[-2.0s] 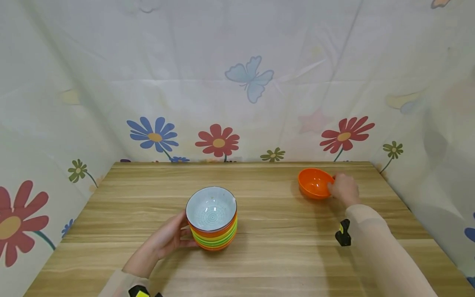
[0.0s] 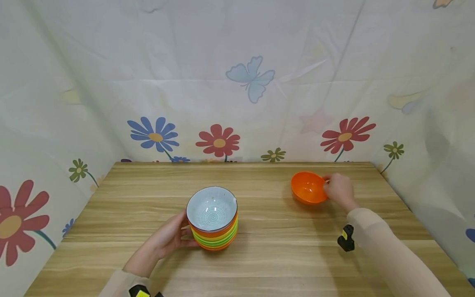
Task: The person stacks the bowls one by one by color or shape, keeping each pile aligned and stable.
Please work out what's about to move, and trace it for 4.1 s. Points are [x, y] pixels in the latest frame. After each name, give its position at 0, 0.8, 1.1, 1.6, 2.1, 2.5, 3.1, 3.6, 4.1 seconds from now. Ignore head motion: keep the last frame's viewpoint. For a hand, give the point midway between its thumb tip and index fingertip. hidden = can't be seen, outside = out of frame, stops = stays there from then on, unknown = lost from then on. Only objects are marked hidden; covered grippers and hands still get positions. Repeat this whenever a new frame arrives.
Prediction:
orange plastic bowl: [310, 188] [299, 187] [291, 185] [276, 186] [269, 181] [262, 176] [253, 173] [242, 174] [231, 179]
right hand: [326, 181] [314, 176] [304, 173] [288, 172] [280, 166] [274, 160] [264, 156] [254, 156] [242, 160]

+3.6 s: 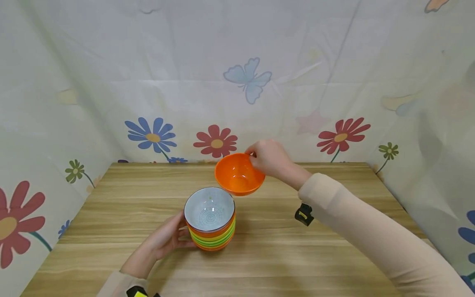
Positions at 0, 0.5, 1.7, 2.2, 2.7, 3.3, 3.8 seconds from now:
orange plastic bowl: [240, 174] [228, 179] [211, 203] stops
right hand: [251, 156] [240, 160] [222, 179] [221, 182] stops

